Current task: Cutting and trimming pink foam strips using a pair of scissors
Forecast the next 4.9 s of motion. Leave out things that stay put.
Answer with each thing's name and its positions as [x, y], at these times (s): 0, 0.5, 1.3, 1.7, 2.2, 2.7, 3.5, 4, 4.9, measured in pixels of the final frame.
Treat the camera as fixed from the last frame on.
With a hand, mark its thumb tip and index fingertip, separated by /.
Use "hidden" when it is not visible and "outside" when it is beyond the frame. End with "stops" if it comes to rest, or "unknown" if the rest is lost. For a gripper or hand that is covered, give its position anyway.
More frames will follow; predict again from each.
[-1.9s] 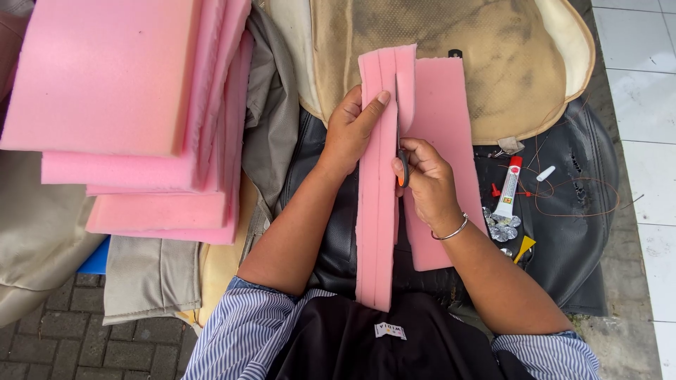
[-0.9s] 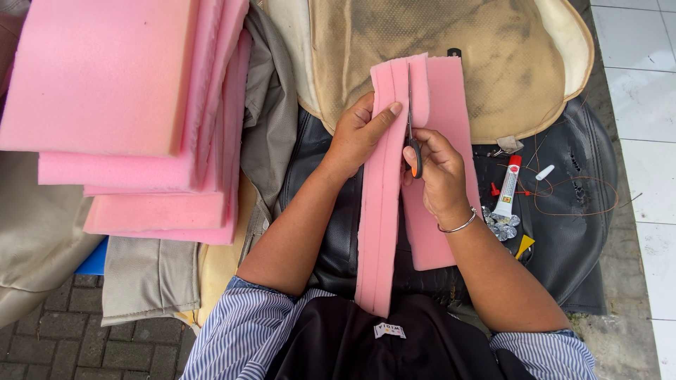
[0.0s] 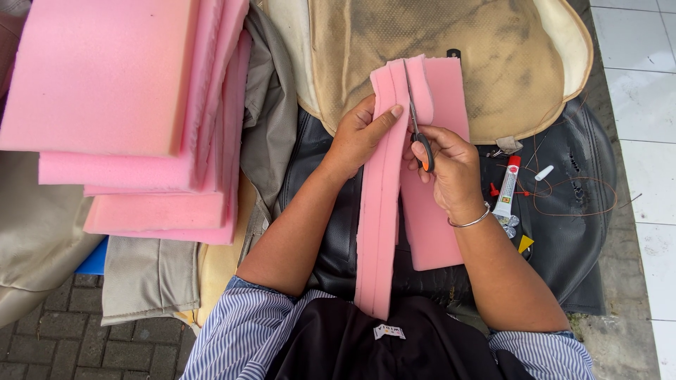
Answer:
scissors with black and orange handles: [417, 132] [423, 128] [421, 129] [427, 122] [427, 122] [435, 117] [438, 118] [430, 119] [459, 101]
long pink foam strip with marked line: [380, 188] [381, 189] [380, 190] [380, 190] [380, 189] [381, 190] [380, 195] [379, 194] [400, 188]
narrow pink foam offcut: [424, 114] [429, 111] [437, 110] [440, 109] [441, 106] [412, 147] [410, 151] [409, 155] [445, 80]
left hand: [401, 110]/[398, 110] [420, 116]/[417, 115] [408, 110]/[404, 112] [402, 112]/[399, 114] [398, 109]/[397, 112] [402, 114]/[401, 114] [413, 120]/[412, 117] [413, 119]/[414, 115] [397, 178]/[410, 140]
right hand: [415, 144]/[415, 133] [423, 135]/[419, 130] [420, 140]/[419, 129] [429, 132]/[427, 122] [429, 132]/[421, 121] [443, 126]/[431, 115] [449, 124]/[439, 114] [433, 131]/[425, 117] [459, 115]/[448, 101]

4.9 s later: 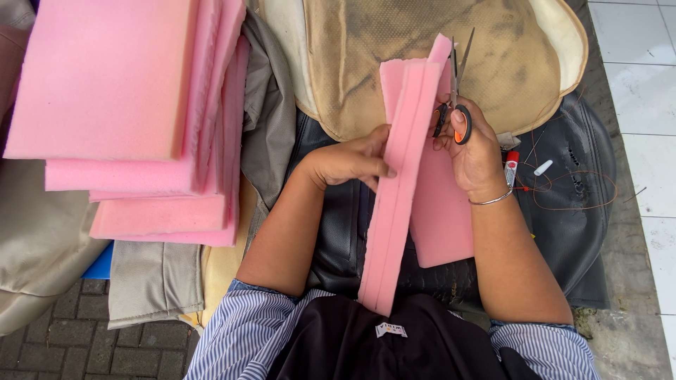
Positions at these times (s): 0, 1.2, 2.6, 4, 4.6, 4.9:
scissors with black and orange handles: [454, 97] [452, 108] [489, 97] [519, 102] [402, 139] [408, 133]
long pink foam strip with marked line: [398, 185] [395, 86] [456, 93] [371, 72] [358, 69] [371, 73]
narrow pink foam offcut: [439, 76] [402, 119] stops
left hand: [395, 175]/[408, 137] [384, 115]/[374, 82] [401, 144]/[410, 111] [351, 134]/[369, 95] [359, 84]/[317, 54] [373, 104]/[376, 69]
right hand: [454, 111]/[444, 97] [441, 122]/[450, 99] [476, 109]/[490, 90] [495, 105]/[517, 93] [395, 156]/[397, 136] [413, 140]/[399, 139]

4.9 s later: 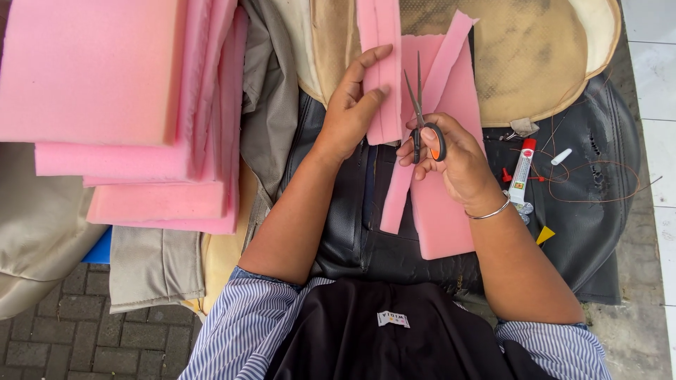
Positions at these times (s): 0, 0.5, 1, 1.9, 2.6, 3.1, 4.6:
scissors with black and orange handles: [420, 120] [404, 135] [403, 134] [405, 132] [408, 131] [413, 129] [423, 133]
long pink foam strip with marked line: [381, 53] [354, 25] [372, 31] [377, 32] [384, 32] [393, 37] [402, 44]
left hand: [383, 88]/[387, 49] [366, 66]/[356, 34] [385, 80]/[371, 39] [390, 86]/[378, 44] [397, 90]/[386, 46] [402, 98]/[393, 55] [401, 96]/[400, 57]
right hand: [426, 129]/[410, 127] [409, 144]/[394, 140] [403, 146]/[394, 136] [404, 143]/[395, 133] [404, 143]/[400, 130] [413, 136]/[401, 129] [418, 134]/[409, 113]

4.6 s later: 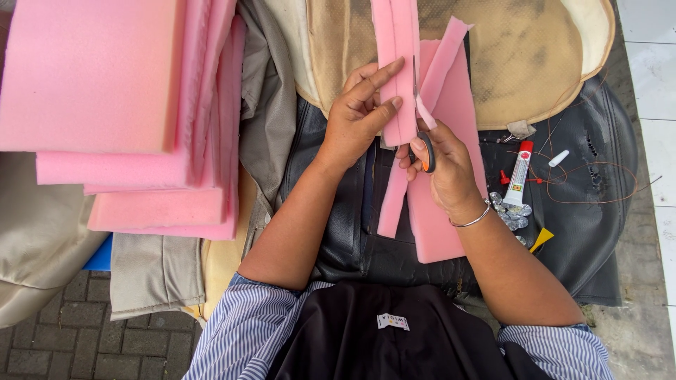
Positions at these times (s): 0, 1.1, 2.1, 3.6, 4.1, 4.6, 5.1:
scissors with black and orange handles: [420, 137] [398, 158] [405, 159] [408, 178] [411, 98] [415, 92] [406, 166]
long pink foam strip with marked line: [397, 51] [357, 59] [365, 66] [382, 67] [389, 69] [392, 71] [375, 84]
left hand: [397, 101]/[395, 63] [356, 67]/[359, 58] [368, 73]/[369, 67] [387, 90]/[386, 82] [393, 93]/[396, 87] [396, 96]/[401, 87] [372, 76]/[382, 77]
right hand: [415, 138]/[406, 118] [389, 162]/[387, 153] [396, 160]/[391, 142] [401, 152]/[395, 138] [405, 170]/[392, 160] [408, 153]/[403, 134] [406, 149]/[397, 150]

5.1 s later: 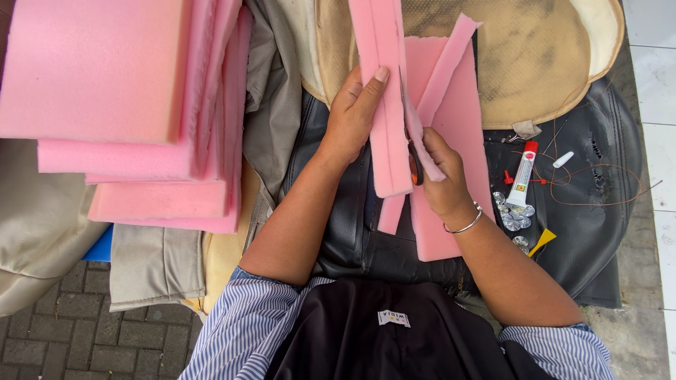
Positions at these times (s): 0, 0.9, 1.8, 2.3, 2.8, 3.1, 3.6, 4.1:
scissors with black and orange handles: [413, 164] [421, 155] [402, 89] [402, 85] [409, 84] [393, 92] [407, 96] [408, 96]
long pink foam strip with marked line: [384, 79] [401, 83] [385, 96] [390, 101] [393, 105] [380, 111] [389, 117] [392, 124]
left hand: [382, 71]/[392, 73] [405, 87]/[409, 88] [381, 72]/[392, 70] [384, 75]/[397, 74] [389, 79]/[401, 77] [367, 66]/[378, 56] [390, 75]/[397, 81] [391, 78]/[396, 89]
right hand: [414, 146]/[404, 147] [420, 143]/[414, 142] [404, 154]/[403, 147] [407, 163]/[407, 148] [406, 157]/[408, 153] [404, 160]/[399, 151] [406, 162]/[400, 140] [410, 148]/[402, 138]

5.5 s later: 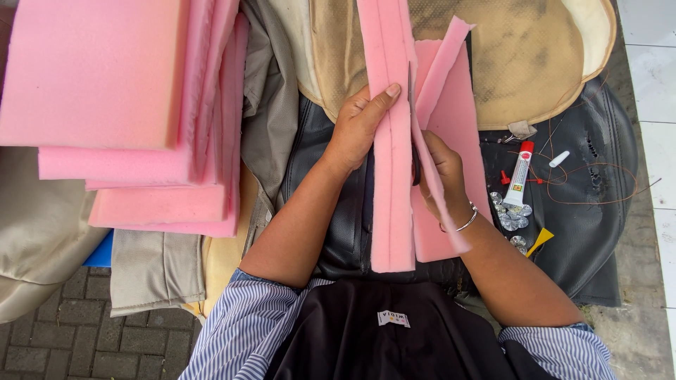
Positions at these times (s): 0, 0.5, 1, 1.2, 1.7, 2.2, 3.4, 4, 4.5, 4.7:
scissors with black and orange handles: [415, 158] [415, 159] [413, 164] [410, 168] [412, 168] [411, 169] [405, 169] [398, 171] [401, 172] [390, 83]
long pink foam strip with marked line: [393, 131] [393, 138] [388, 148] [388, 149] [388, 155] [388, 157] [382, 180] [377, 169] [379, 164] [383, 164]
left hand: [394, 88]/[398, 95] [399, 97]/[402, 100] [380, 80]/[392, 86] [378, 79]/[390, 84] [391, 88]/[395, 92] [383, 86]/[387, 91] [381, 83]/[386, 82] [376, 79]/[383, 82] [368, 70]/[374, 74] [367, 75]/[374, 79]
right hand: [406, 150]/[401, 153] [410, 151]/[408, 161] [408, 156]/[405, 159] [408, 161]/[398, 155] [400, 153]/[403, 156] [403, 159]/[406, 163] [398, 158]/[396, 168] [391, 170]/[384, 148] [398, 162]/[394, 140] [400, 162]/[395, 145]

